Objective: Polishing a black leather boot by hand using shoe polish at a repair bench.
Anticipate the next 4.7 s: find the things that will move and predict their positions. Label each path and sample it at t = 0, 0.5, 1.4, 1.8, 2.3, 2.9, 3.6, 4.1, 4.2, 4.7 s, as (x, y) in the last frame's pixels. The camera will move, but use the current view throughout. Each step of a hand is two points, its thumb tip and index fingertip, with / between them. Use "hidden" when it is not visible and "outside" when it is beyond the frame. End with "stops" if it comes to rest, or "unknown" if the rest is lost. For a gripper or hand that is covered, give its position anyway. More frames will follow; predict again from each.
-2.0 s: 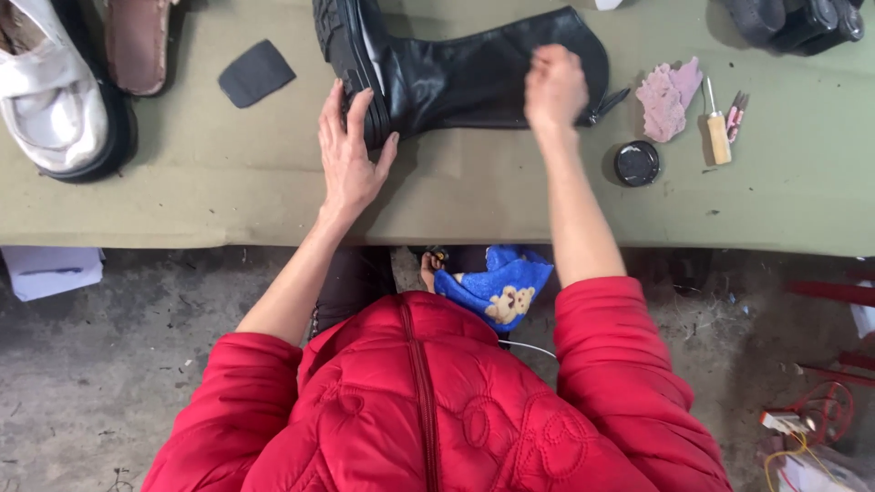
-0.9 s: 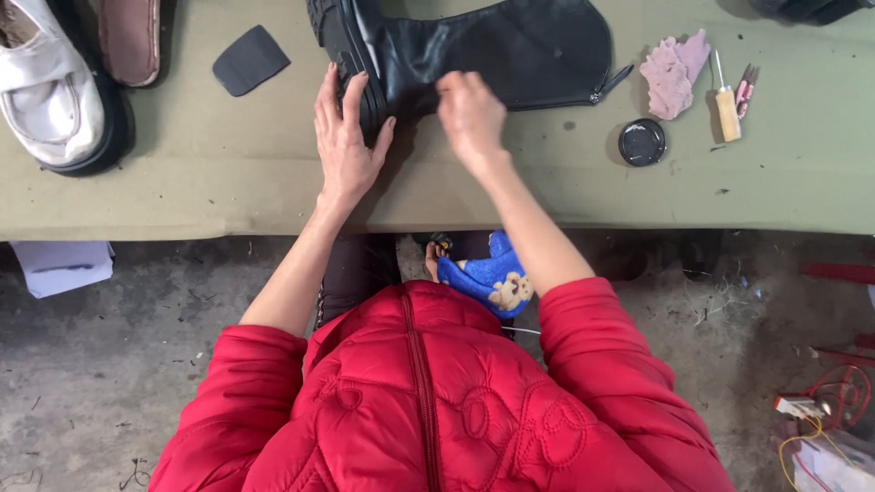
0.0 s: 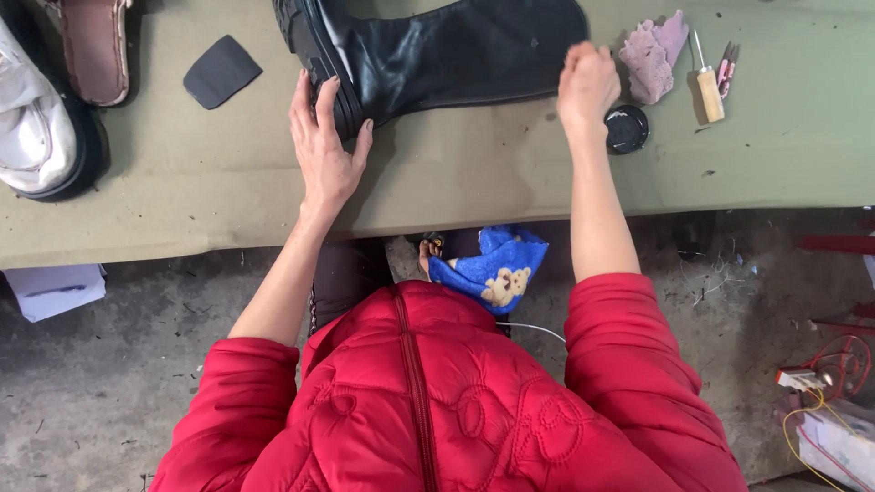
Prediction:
tall black leather boot: (421, 60) (424, 53) (429, 55) (422, 56) (419, 56) (412, 57) (395, 60) (406, 52) (410, 52) (388, 61)
small orange-brown polishing sponge: hidden hidden hidden outside outside (437, 2) (405, 27) (352, 50) (341, 53) (328, 23)
right hand: (568, 63)/(558, 56) (507, 32)/(508, 46) (584, 5)/(571, 5) (463, 10)/(456, 0) (464, 3)/(464, 5) (435, 28)/(423, 9) (405, 46)/(393, 30) (367, 68)/(358, 57) (361, 63)/(347, 55) outside

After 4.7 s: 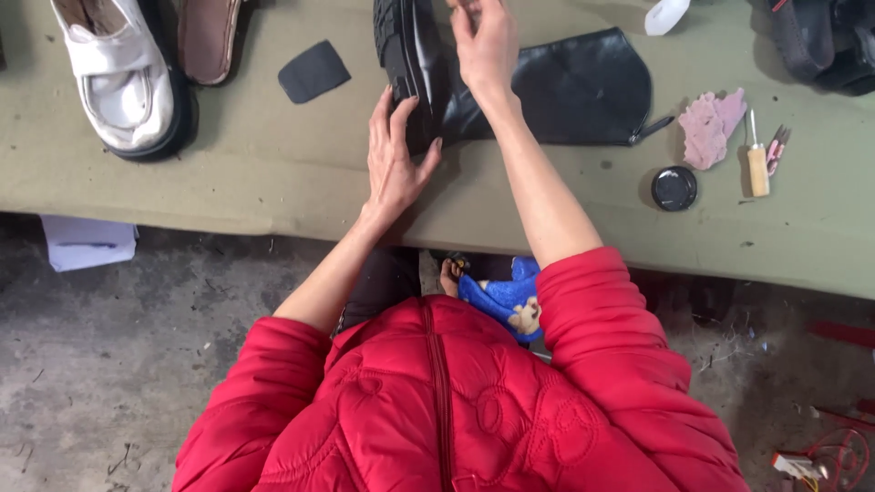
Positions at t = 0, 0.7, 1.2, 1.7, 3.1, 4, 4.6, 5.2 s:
tall black leather boot: (472, 93) (480, 99) (490, 95) (486, 97) (503, 87) (494, 92) (482, 93) (513, 90)
small orange-brown polishing sponge: (426, 50) (416, 12) (448, 9) outside (455, 122) (452, 140) outside (429, 62)
right hand: (459, 9)/(454, 7) (443, 15)/(427, 12) (473, 19)/(460, 22) outside (476, 116)/(466, 120) (469, 131)/(459, 134) outside (450, 56)/(443, 56)

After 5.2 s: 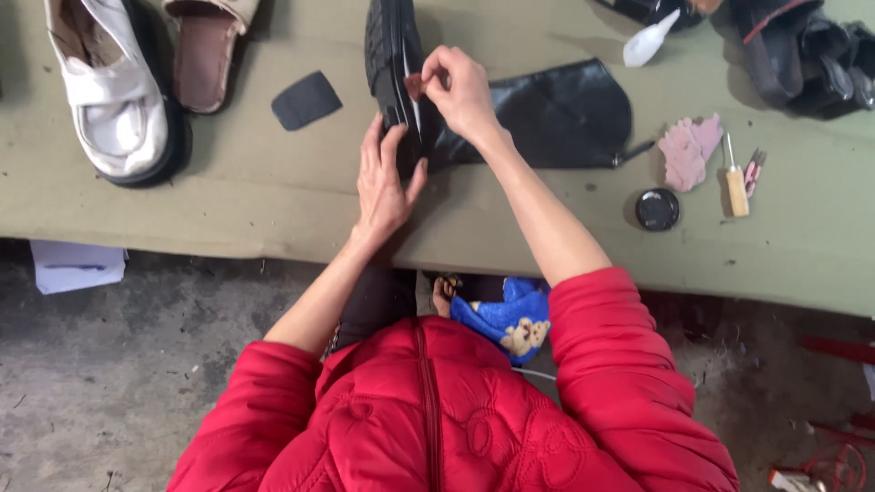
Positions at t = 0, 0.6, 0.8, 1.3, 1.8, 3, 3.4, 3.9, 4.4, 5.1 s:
tall black leather boot: (495, 112) (493, 117) (495, 118) (498, 120) (491, 114) (477, 120) (496, 115) (495, 110) (481, 106) (484, 113)
small orange-brown polishing sponge: (414, 86) (674, 177) (675, 206) (656, 203) (619, 140) (417, 42) (427, 104) (439, 132) (455, 160) (490, 127)
right hand: (434, 80)/(427, 81) (687, 193)/(678, 178) (693, 219)/(687, 206) (672, 213)/(668, 205) (615, 139)/(625, 152) (433, 45)/(426, 42) (446, 97)/(437, 100) (455, 129)/(450, 133) (475, 147)/(470, 151) (501, 142)/(499, 135)

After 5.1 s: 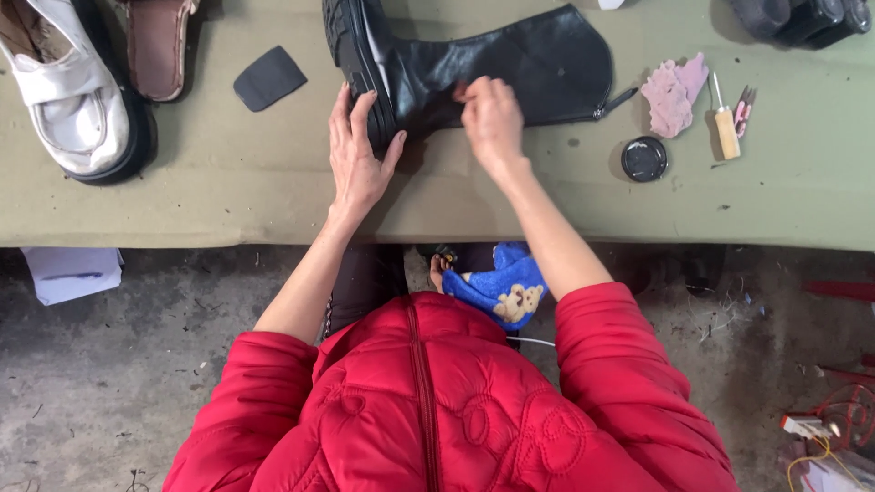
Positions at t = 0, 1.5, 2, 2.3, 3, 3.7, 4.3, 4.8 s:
small orange-brown polishing sponge: (461, 93) (462, 66) (660, 96) (647, 152) (661, 147) (553, 75) (422, 41) (416, 51)
right hand: (474, 107)/(471, 100) (477, 76)/(469, 70) (661, 105)/(660, 93) (661, 161)/(657, 151) (664, 155)/(664, 146) (560, 82)/(560, 84) (435, 58)/(429, 52) (425, 71)/(418, 63)

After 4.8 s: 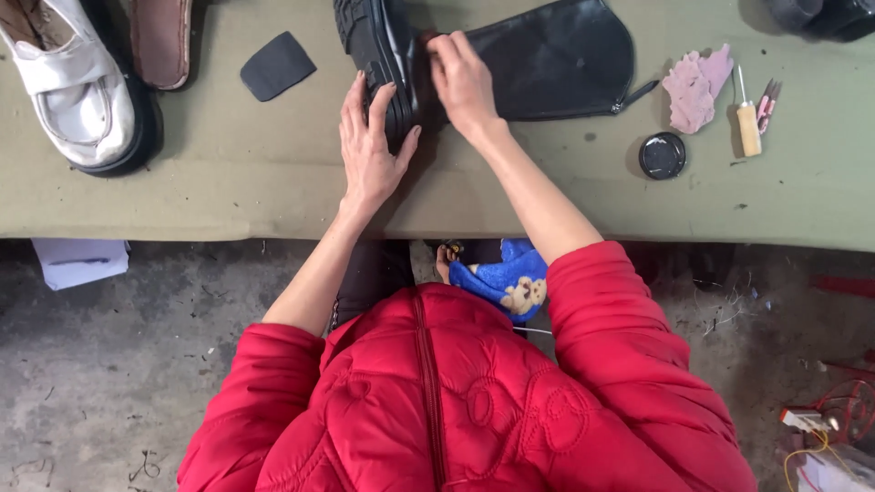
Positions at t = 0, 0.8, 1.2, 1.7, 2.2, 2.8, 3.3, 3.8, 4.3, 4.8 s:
tall black leather boot: (468, 74) (473, 76) (476, 75) (477, 76) (476, 75) (480, 70) (472, 74) (452, 81) (450, 81) (463, 78)
small orange-brown polishing sponge: (429, 41) (495, 41) (599, 24) (617, 10) (615, 13) (404, 34) (377, 18) outside outside (483, 76)
right hand: (438, 62)/(431, 54) (502, 58)/(502, 56) (593, 28)/(593, 30) (617, 4)/(618, 28) (611, 11)/(613, 30) (430, 58)/(417, 30) (406, 36)/(390, 6) outside outside (476, 71)/(490, 84)

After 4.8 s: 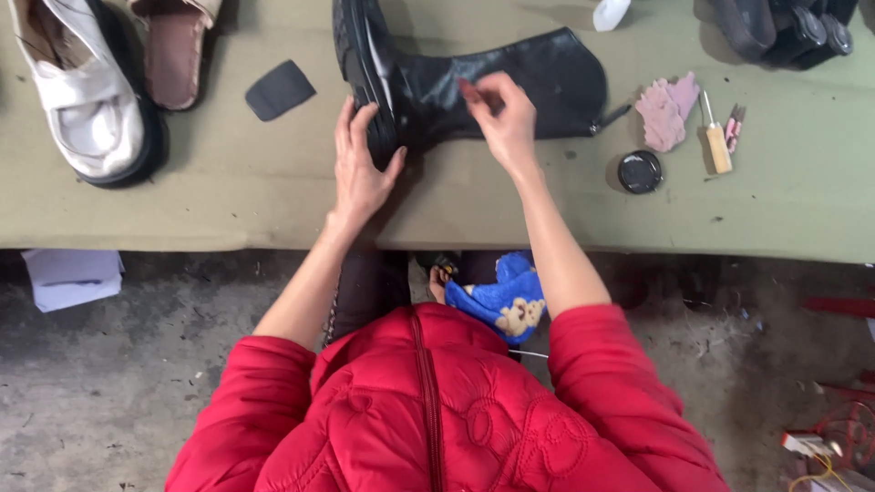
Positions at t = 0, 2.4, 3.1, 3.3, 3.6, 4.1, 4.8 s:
tall black leather boot: (451, 96) (446, 54) (456, 44) (439, 52) (465, 47) (464, 49) (448, 39)
small orange-brown polishing sponge: (469, 93) (512, 5) (394, 52) (454, 54) (391, 42) (534, 78) (448, 35)
left hand: (400, 150)/(372, 107) outside (362, 86)/(336, 35) (365, 88)/(344, 41) (378, 92)/(355, 41) (381, 91)/(370, 47) (391, 95)/(377, 51)
right hand: (463, 88)/(476, 100) (534, 18)/(531, 4) (410, 51)/(394, 58) (455, 68)/(458, 57) (403, 60)/(398, 51) (537, 88)/(541, 82) (451, 52)/(445, 38)

